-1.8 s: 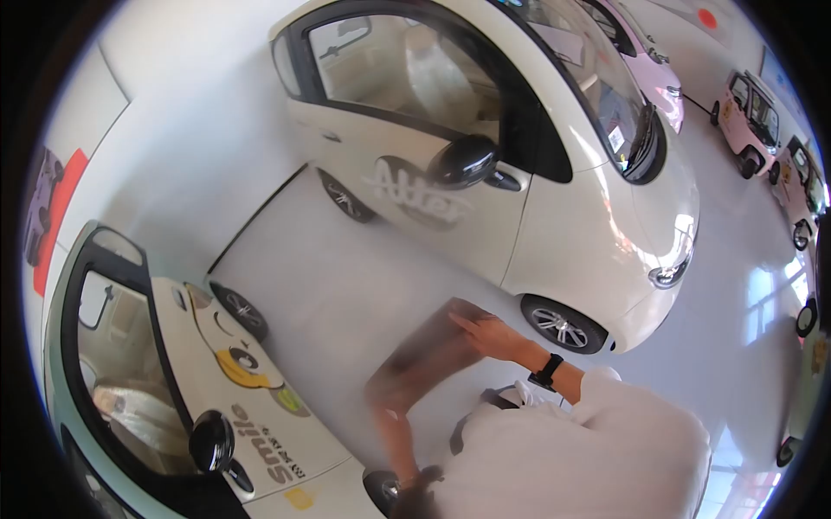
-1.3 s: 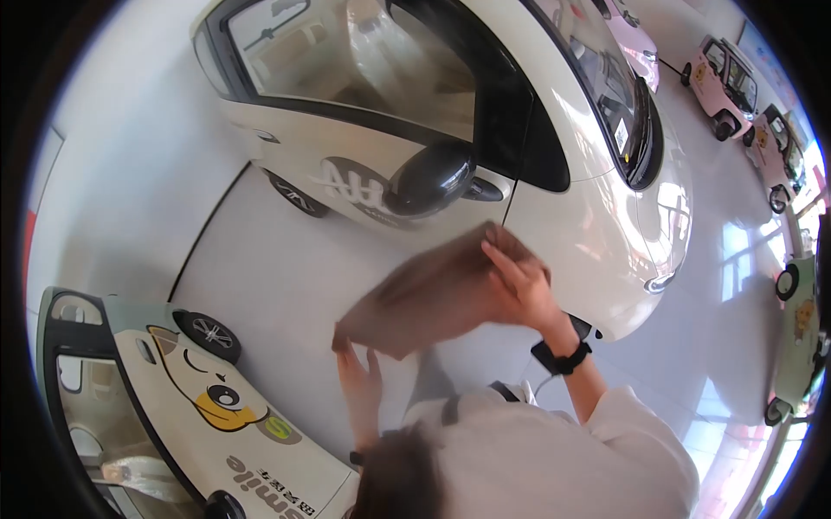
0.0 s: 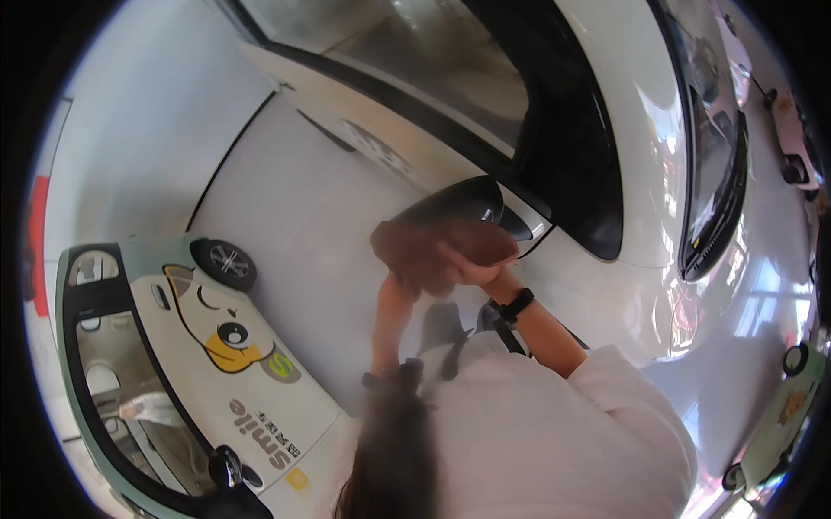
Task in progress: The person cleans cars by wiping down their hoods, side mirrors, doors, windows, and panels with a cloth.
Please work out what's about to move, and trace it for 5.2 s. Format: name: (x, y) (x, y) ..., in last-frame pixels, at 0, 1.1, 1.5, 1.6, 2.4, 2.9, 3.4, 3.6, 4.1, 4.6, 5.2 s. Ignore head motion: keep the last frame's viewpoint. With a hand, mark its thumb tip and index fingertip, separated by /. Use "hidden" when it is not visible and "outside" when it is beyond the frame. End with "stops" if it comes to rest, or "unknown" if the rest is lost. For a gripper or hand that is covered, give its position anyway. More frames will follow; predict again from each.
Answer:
brown cleaning cloth: (435, 252) (328, 251) (349, 220) (347, 216) (387, 197) (343, 98) (268, 47) (256, 49) (264, 44) (295, 30) outside
left hand: (409, 270)/(413, 272) (292, 276)/(288, 264) (313, 226)/(314, 208) (307, 216)/(311, 197) (371, 159)/(375, 146) (323, 97)/(323, 89) (249, 80)/(247, 78) (234, 88)/(238, 87) (237, 81)/(244, 72) (273, 52)/(277, 21) (258, 15)/outside
right hand: (443, 265)/(431, 240) (390, 227)/(400, 199) (395, 225)/(419, 196) (404, 229)/(427, 201) (435, 223)/(460, 209) (370, 101)/(383, 75) (290, 25)/(281, 8) (264, 33)/(256, 20) (270, 34)/(269, 19) (345, 19)/outside unknown

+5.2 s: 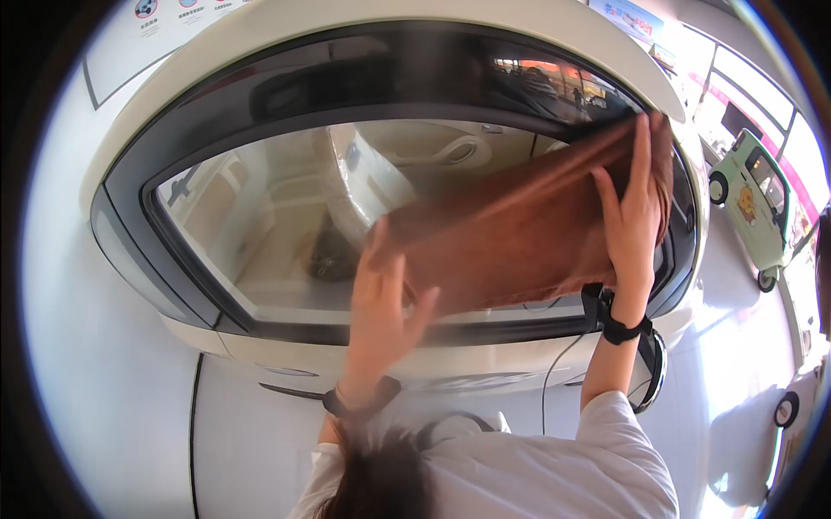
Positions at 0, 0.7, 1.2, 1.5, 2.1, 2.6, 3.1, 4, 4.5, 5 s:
brown cleaning cloth: (519, 231) (208, 242) (185, 279) (230, 322) (293, 383) (448, 351) (518, 340) (258, 388) (226, 395) (214, 367)
left hand: (430, 286)/(398, 232) (199, 318)/(166, 297) (224, 333)/(199, 323) (275, 366)/(252, 361) (291, 450)/(272, 434) (376, 352)/(377, 330) (473, 358)/(477, 342) (255, 468)/(240, 444) (217, 461)/(211, 442) (177, 393)/(175, 376)
right hand: (599, 163)/(643, 115) (178, 189)/(149, 139) (143, 247)/(121, 231) (184, 302)/(165, 295) (299, 363)/(285, 349) (485, 359)/(492, 329) (560, 344)/(579, 322) (261, 336)/(236, 324) (246, 356)/(224, 339) (265, 346)/(254, 322)

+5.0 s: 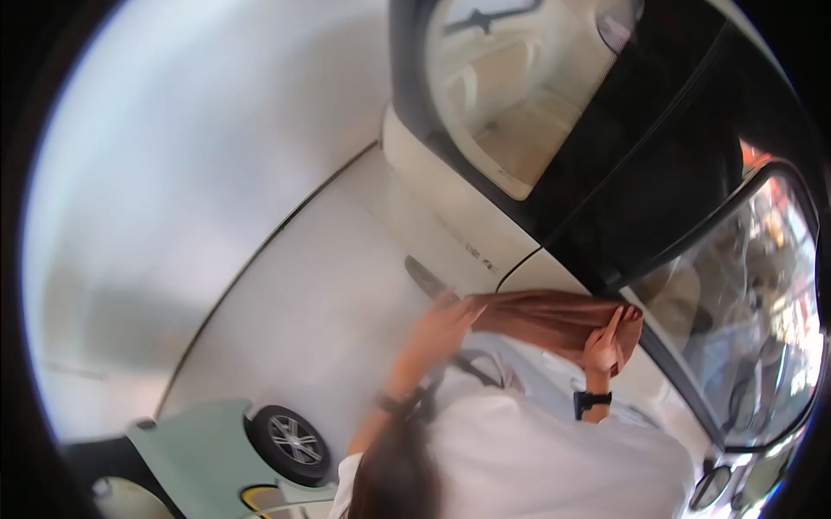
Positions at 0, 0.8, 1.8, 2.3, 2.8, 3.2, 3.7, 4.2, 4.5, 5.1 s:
brown cleaning cloth: (552, 323) (530, 273) outside (398, 107) (430, 149) (565, 22) (534, 148) (448, 176) (411, 136) (403, 160)
left hand: (463, 320)/(481, 300) (465, 243)/(481, 235) outside (384, 89)/(386, 76) (381, 128)/(387, 105) outside (476, 110)/(454, 64) (415, 141)/(404, 111) (384, 125)/(379, 107) (380, 166)/(373, 149)
right hand: (604, 328)/(622, 306) (583, 299)/(618, 304) outside (402, 101)/(418, 82) (478, 186)/(495, 153) (666, 45)/(716, 13) (588, 191)/(636, 187) (489, 217)/(519, 203) (425, 137)/(433, 111) (397, 131)/(409, 115)

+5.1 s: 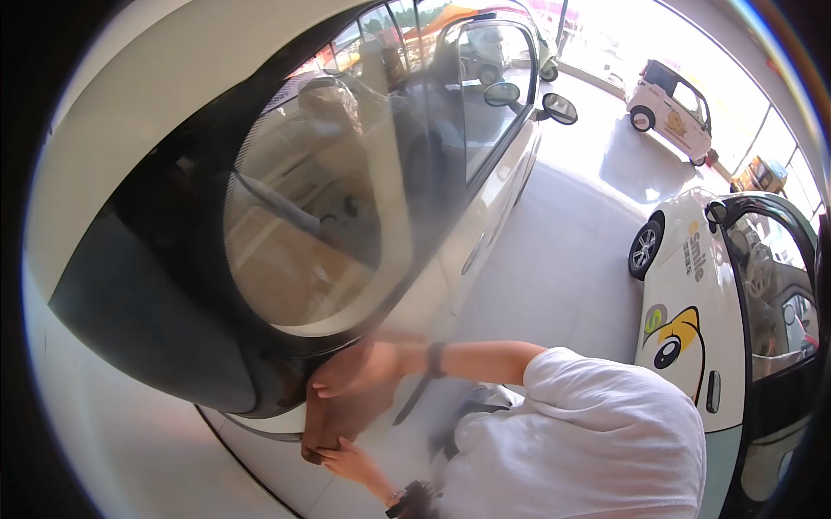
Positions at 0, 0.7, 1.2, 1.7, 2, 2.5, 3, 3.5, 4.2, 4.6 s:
brown cleaning cloth: (347, 400) (399, 370) (470, 242) (493, 236) (515, 211) (546, 164) (590, 155) (586, 116) (570, 106) (573, 120)
left hand: (338, 439)/(313, 450) (357, 397)/(327, 420) (451, 224)/(433, 210) (484, 208)/(471, 197) (503, 190)/(493, 176) (538, 144)/(533, 134) (569, 151)/(561, 146) (581, 140)/(574, 145) (579, 123)/(576, 130) (569, 140)/(560, 149)
right hand: (337, 390)/(309, 378) (446, 335)/(425, 309) (503, 252)/(493, 230) (514, 254)/(507, 239) (536, 227)/(531, 217) (574, 194)/(571, 192) (619, 165)/(616, 164) (590, 93)/(588, 89) (556, 85)/(553, 84) (577, 97)/(576, 94)

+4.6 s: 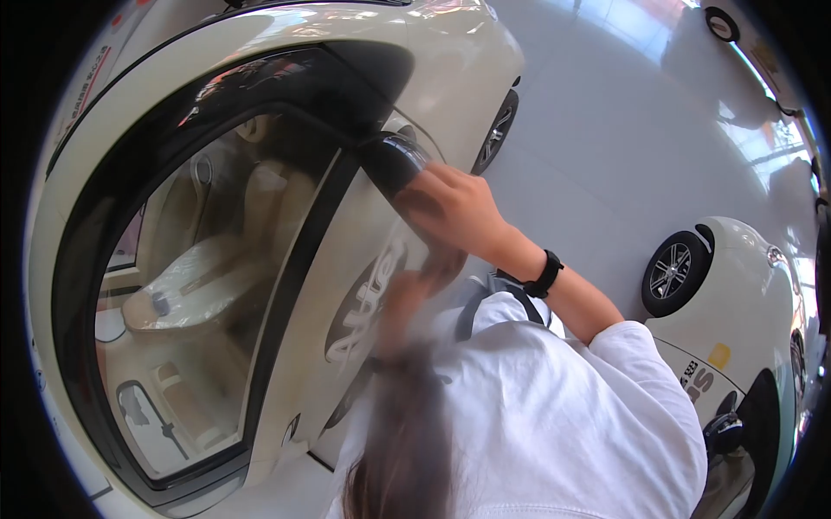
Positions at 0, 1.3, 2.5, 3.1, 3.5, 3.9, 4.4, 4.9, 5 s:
brown cleaning cloth: (435, 240) (538, 173) (486, 1) outside outside outside outside outside (704, 11)
left hand: (436, 269)/(417, 283) (518, 169)/(507, 198) outside outside outside outside outside outside outside/(682, 5)
right hand: (413, 206)/(408, 193) (544, 146)/(541, 143) (524, 22)/(518, 22) outside outside outside outside (708, 2)/outside (720, 12)/(722, 13)

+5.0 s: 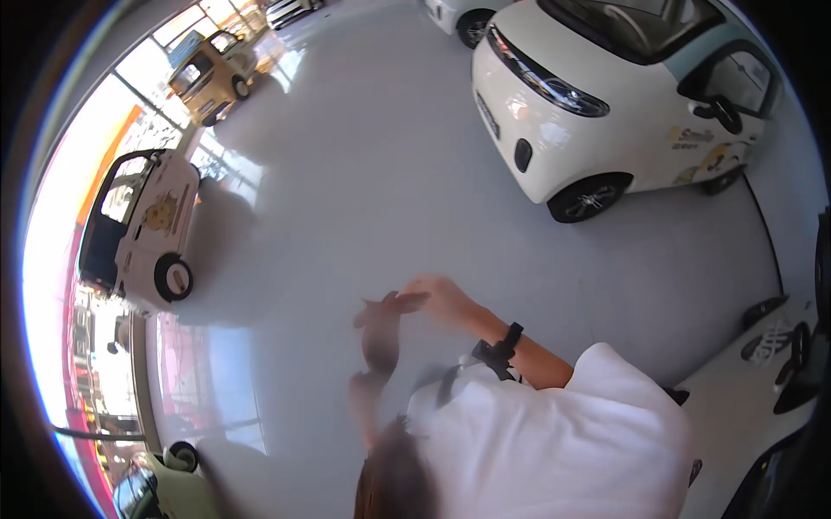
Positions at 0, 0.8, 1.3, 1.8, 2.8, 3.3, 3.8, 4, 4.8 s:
brown cleaning cloth: (382, 335) (527, 132) (588, 122) (586, 48) (527, 27) (506, 12) (503, 10) (501, 7) (495, 2)
left hand: (362, 386)/(364, 372) (475, 129)/(470, 140) (543, 120)/(548, 123) (559, 56)/(557, 57) (501, 33)/(501, 40) (484, 17)/(483, 24) (485, 20)/(480, 29) (484, 17)/(479, 25) (478, 15)/(476, 19)
right hand: (411, 303)/(402, 295) (583, 133)/(586, 134) (637, 109)/(636, 114) (582, 39)/(591, 23) (528, 20)/(538, 8) (508, 6)/outside (501, 0)/outside outside outside

